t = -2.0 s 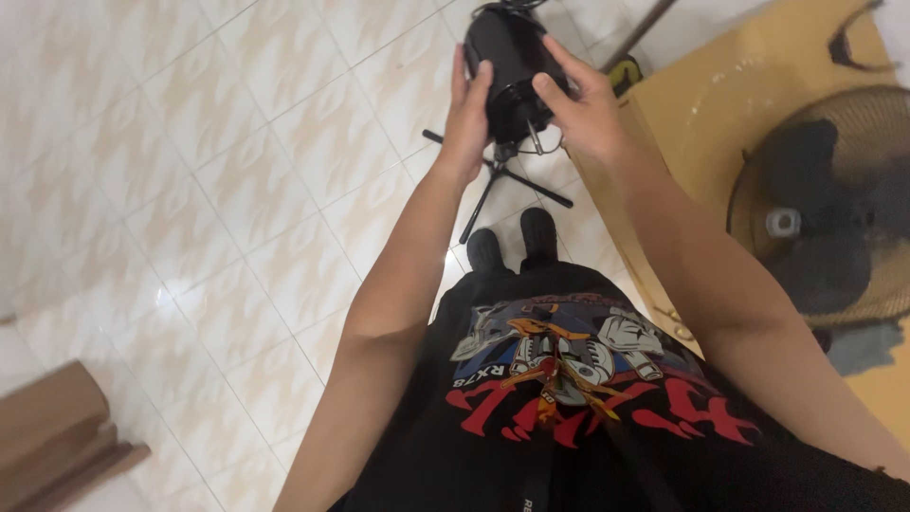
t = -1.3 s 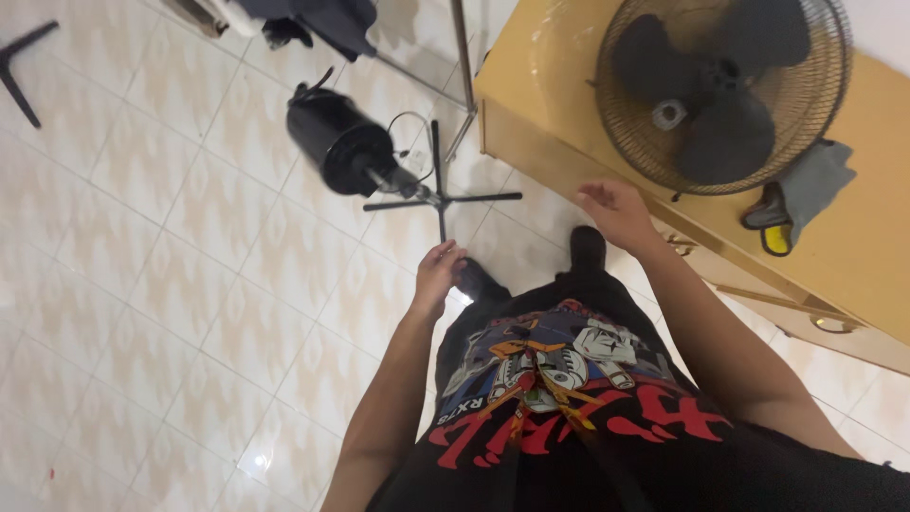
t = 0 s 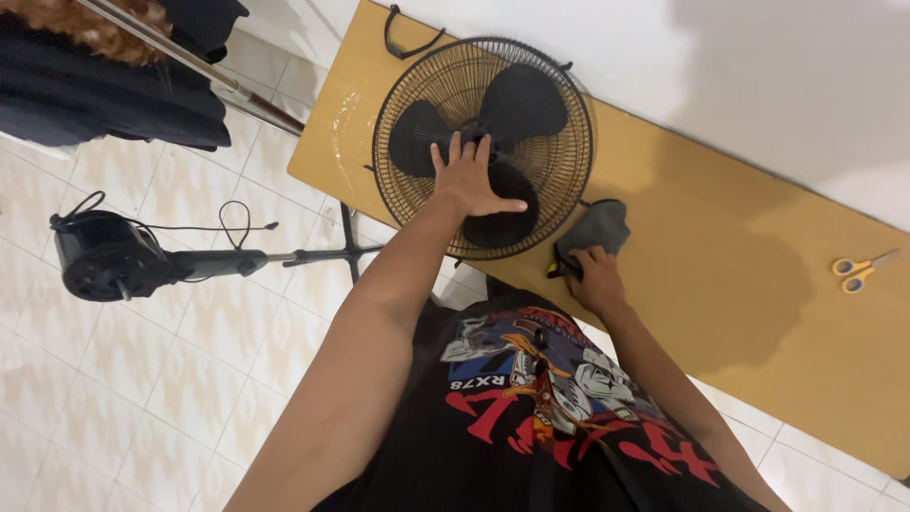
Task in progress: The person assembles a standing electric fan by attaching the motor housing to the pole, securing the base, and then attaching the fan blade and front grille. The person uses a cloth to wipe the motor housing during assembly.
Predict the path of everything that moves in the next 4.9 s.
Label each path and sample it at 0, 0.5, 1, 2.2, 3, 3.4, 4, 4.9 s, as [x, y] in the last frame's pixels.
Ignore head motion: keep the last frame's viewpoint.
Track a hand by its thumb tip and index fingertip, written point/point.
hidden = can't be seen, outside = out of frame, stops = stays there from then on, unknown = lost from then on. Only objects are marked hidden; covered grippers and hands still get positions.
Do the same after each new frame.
black wire rear fan grille: [481, 146] [451, 183] [229, 256] [348, 206] [137, 221] [113, 322] outside outside
gray and yellow cloth: [593, 235] [584, 245] [564, 246] [518, 241] [501, 239] [468, 285] [200, 345] [161, 361]
left hand: [521, 209]/[485, 138] [506, 218]/[462, 152] [479, 221]/[430, 164] [518, 199]/[469, 172] [298, 183]/[321, 181] [297, 226]/[330, 229] [269, 268]/[339, 249] [278, 254]/[356, 204]
right hand: [570, 279]/[571, 253] [567, 274]/[566, 255] [586, 256]/[588, 239] [542, 221]/[534, 232] [549, 227]/[569, 200] [552, 253]/[543, 232] [476, 215]/[463, 188] [428, 192]/[396, 158]

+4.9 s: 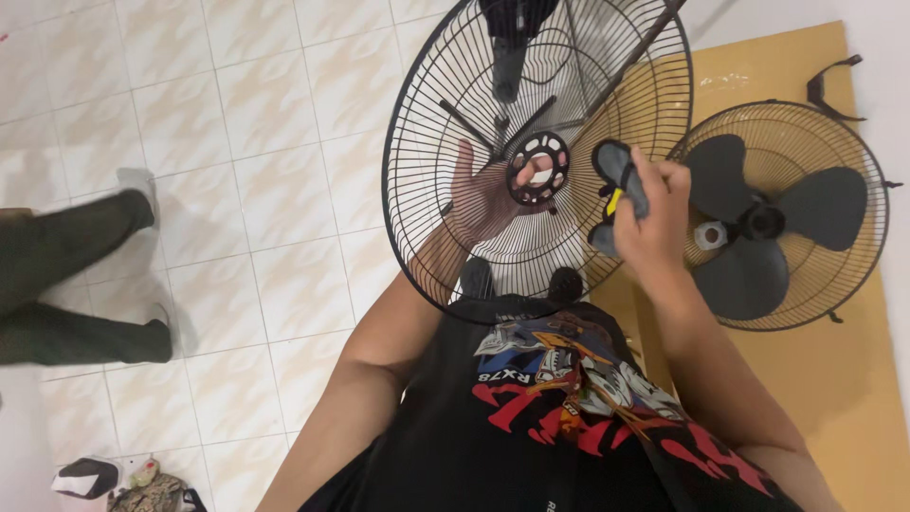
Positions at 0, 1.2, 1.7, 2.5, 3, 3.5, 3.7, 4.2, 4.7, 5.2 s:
black wire rear fan grille: [537, 164] [472, 135] [557, 176] [534, 158] [547, 177] [560, 155] [585, 184] [551, 145] [546, 163] [561, 171]
gray and yellow cloth: [617, 192] [495, 257] [584, 145] [618, 121] [653, 105] [504, 242] [601, 107] [511, 252] [620, 157] [673, 103]
left hand: [454, 141]/[547, 159] [403, 164]/[467, 140] [487, 200]/[536, 180] [504, 156]/[538, 154] [437, 185]/[535, 182] [503, 170]/[558, 159] [501, 178]/[573, 170] [431, 155]/[550, 136] [432, 164]/[547, 155] [444, 171]/[566, 164]
right hand: [624, 202]/[633, 156] [508, 284]/[470, 266] [582, 136]/[590, 104] [614, 148]/[616, 107] [628, 137]/[622, 103] [508, 269]/[490, 265] [592, 119]/[607, 87] [522, 266]/[499, 258] [621, 135]/[645, 117] [638, 130]/[650, 96]

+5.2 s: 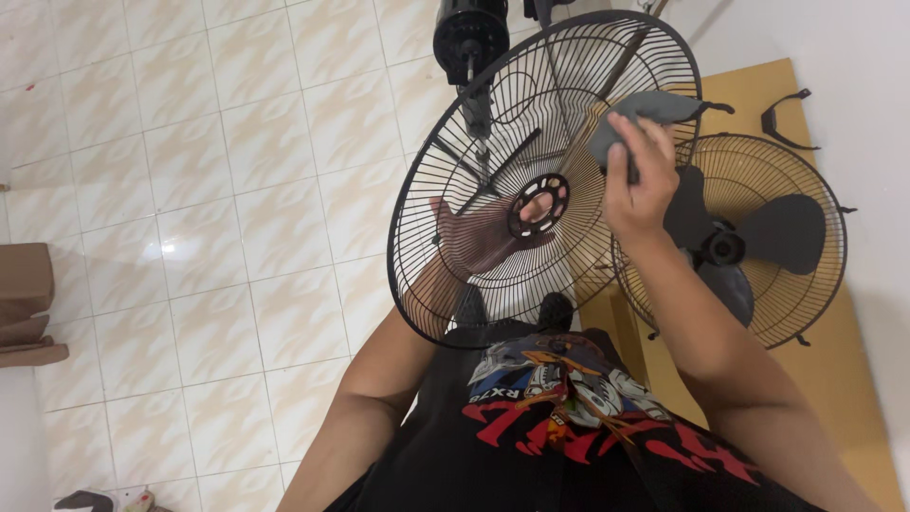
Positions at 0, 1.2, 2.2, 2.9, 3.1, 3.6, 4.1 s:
black wire rear fan grille: [540, 192] [511, 179] [575, 162] [631, 145] [642, 164] [624, 146] [623, 150]
gray and yellow cloth: [640, 125] [558, 223] [544, 233] [508, 234] [560, 201] [540, 238] [557, 240]
left hand: [427, 197]/[545, 185] [405, 193]/[515, 175] [423, 187]/[514, 164] [518, 273]/[512, 193] [519, 283]/[510, 208] [515, 254]/[499, 191] [507, 250]/[494, 189]
right hand: [609, 151]/[618, 120] [541, 233]/[545, 210] [520, 230]/[542, 202] [500, 248]/[498, 224] [546, 206]/[554, 183] [530, 255]/[527, 232] [545, 252]/[543, 233]

